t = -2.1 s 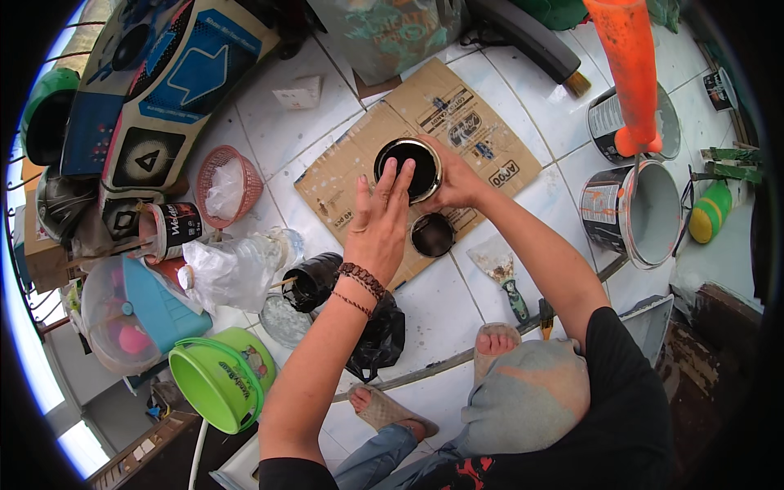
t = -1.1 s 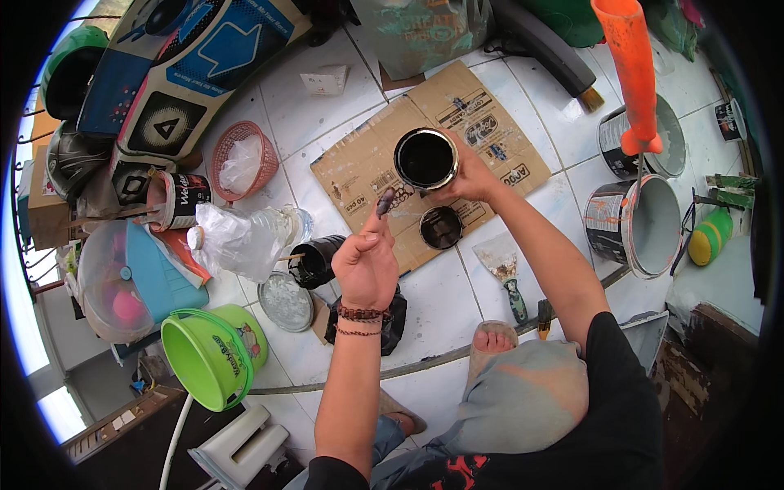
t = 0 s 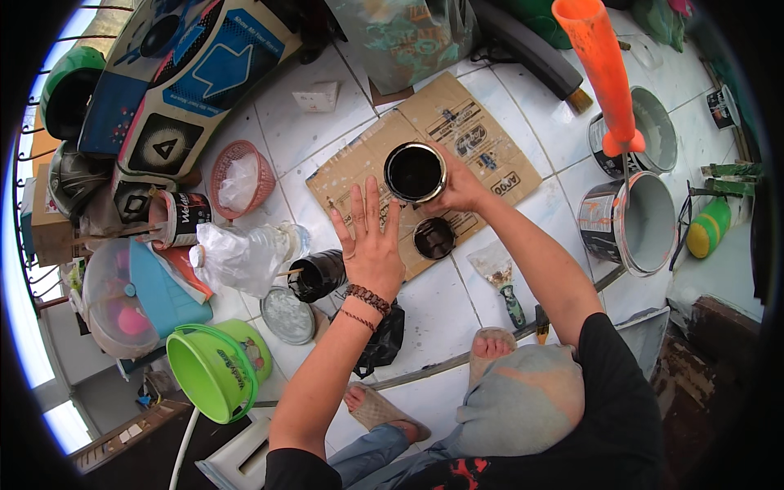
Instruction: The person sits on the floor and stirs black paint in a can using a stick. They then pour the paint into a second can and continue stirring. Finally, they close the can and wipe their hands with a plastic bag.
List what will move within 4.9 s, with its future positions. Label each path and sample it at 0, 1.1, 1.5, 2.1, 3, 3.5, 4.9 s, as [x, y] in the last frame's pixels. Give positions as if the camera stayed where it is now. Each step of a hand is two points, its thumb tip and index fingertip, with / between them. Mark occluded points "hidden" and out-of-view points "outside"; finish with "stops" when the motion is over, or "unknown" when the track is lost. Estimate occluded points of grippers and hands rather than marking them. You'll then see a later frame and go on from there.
round paint can lid: [435, 238] [435, 238] [435, 238] [436, 239] [453, 243] [387, 174] [384, 210]
left hand: [384, 244]/[396, 194] [399, 256]/[381, 236] [398, 219]/[382, 206] [402, 222]/[385, 208] [360, 255]/[381, 234] [342, 309]/[362, 269] [363, 326]/[374, 286]
right hand: [424, 207]/[422, 143] [464, 251]/[468, 237] [460, 252]/[465, 240] [468, 245]/[463, 240] [471, 228]/[468, 234] [422, 157]/[428, 152] [425, 213]/[422, 176]

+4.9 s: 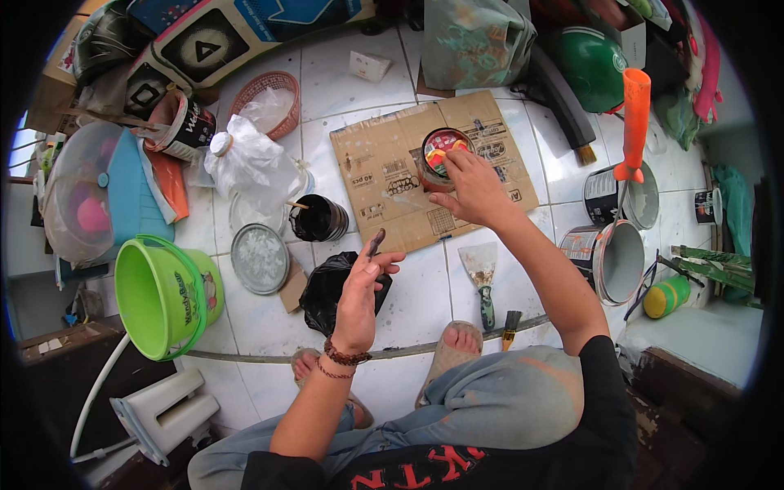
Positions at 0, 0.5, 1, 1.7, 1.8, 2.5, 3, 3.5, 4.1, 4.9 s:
left hand: [370, 264]/[380, 235] [381, 231]/[399, 211] [394, 239]/[423, 225] [392, 213]/[419, 192] [395, 208]/[425, 189] [380, 184]/[407, 171] [354, 188]/[415, 165] [419, 224]/[386, 125] [246, 284]/[234, 258] [183, 267]/[178, 237]
right hand: [437, 190]/[445, 158] [447, 164]/[453, 150] [455, 164]/[462, 154] [449, 154]/[483, 156] [448, 150]/[481, 156] [448, 160]/[475, 153] [502, 109]/[509, 138] [520, 175]/[530, 171] [509, 233]/[519, 229] [415, 264]/[430, 248]

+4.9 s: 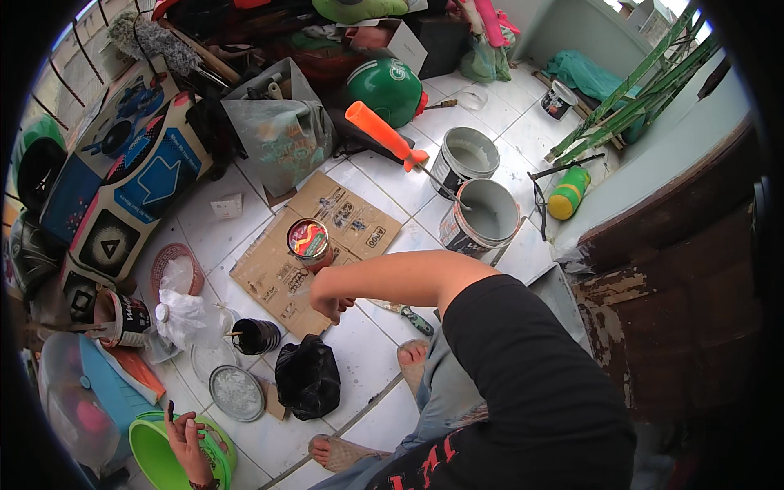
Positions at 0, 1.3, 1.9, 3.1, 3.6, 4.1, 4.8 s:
translucent white plastic bag: [181, 318] [218, 304] [214, 305] [195, 314] [181, 312] [169, 378] [268, 429]
yellow rubber band: hidden hidden hidden hidden hidden [141, 368] [223, 412]
left hand: [185, 419]/[169, 401] [159, 253]/[165, 266] [152, 260]/[167, 267] [134, 275]/[150, 276] [121, 282]/[137, 278] [90, 375]/[100, 319] [206, 423]/[226, 396]
right hand: [341, 326]/[346, 310] [177, 282]/[198, 285] [174, 278]/[179, 288] [161, 297]/[180, 301] [152, 285]/[164, 291] [188, 297]/[191, 296] [231, 306]/[233, 302]

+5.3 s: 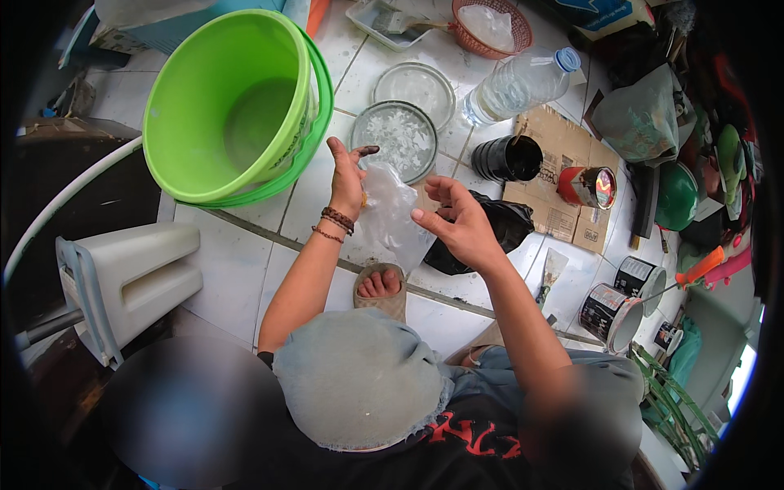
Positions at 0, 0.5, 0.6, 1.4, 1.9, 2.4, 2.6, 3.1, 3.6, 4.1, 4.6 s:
translucent white plastic bag: [392, 214] [383, 193] [379, 190] [378, 196] [395, 204] [393, 188] [390, 207] [394, 185] [384, 206] [397, 196] [534, 263]
yellow rubber band: [364, 198] [363, 223] [363, 228] [380, 237] [406, 210] [387, 215] [402, 206] [388, 205] [407, 204] [414, 188] [414, 188]
left hand: [325, 139]/[375, 151] [312, 154]/[372, 169] [310, 157]/[370, 171] [314, 166]/[357, 172] [372, 161]/[377, 157] [369, 146]/[383, 168] [359, 138]/[370, 160] [367, 150]/[386, 167] [342, 180]/[352, 189] [337, 154]/[383, 164] [422, 74]/[430, 74]
right hand: [416, 209]/[428, 182] [363, 226]/[373, 205] [365, 218]/[372, 203] [383, 233]/[388, 215] [413, 204]/[409, 198] [394, 210]/[393, 206] [439, 202]/[437, 196] [391, 206]/[387, 202] [421, 197]/[418, 200] [437, 211]/[440, 203] [534, 341]/[551, 318]

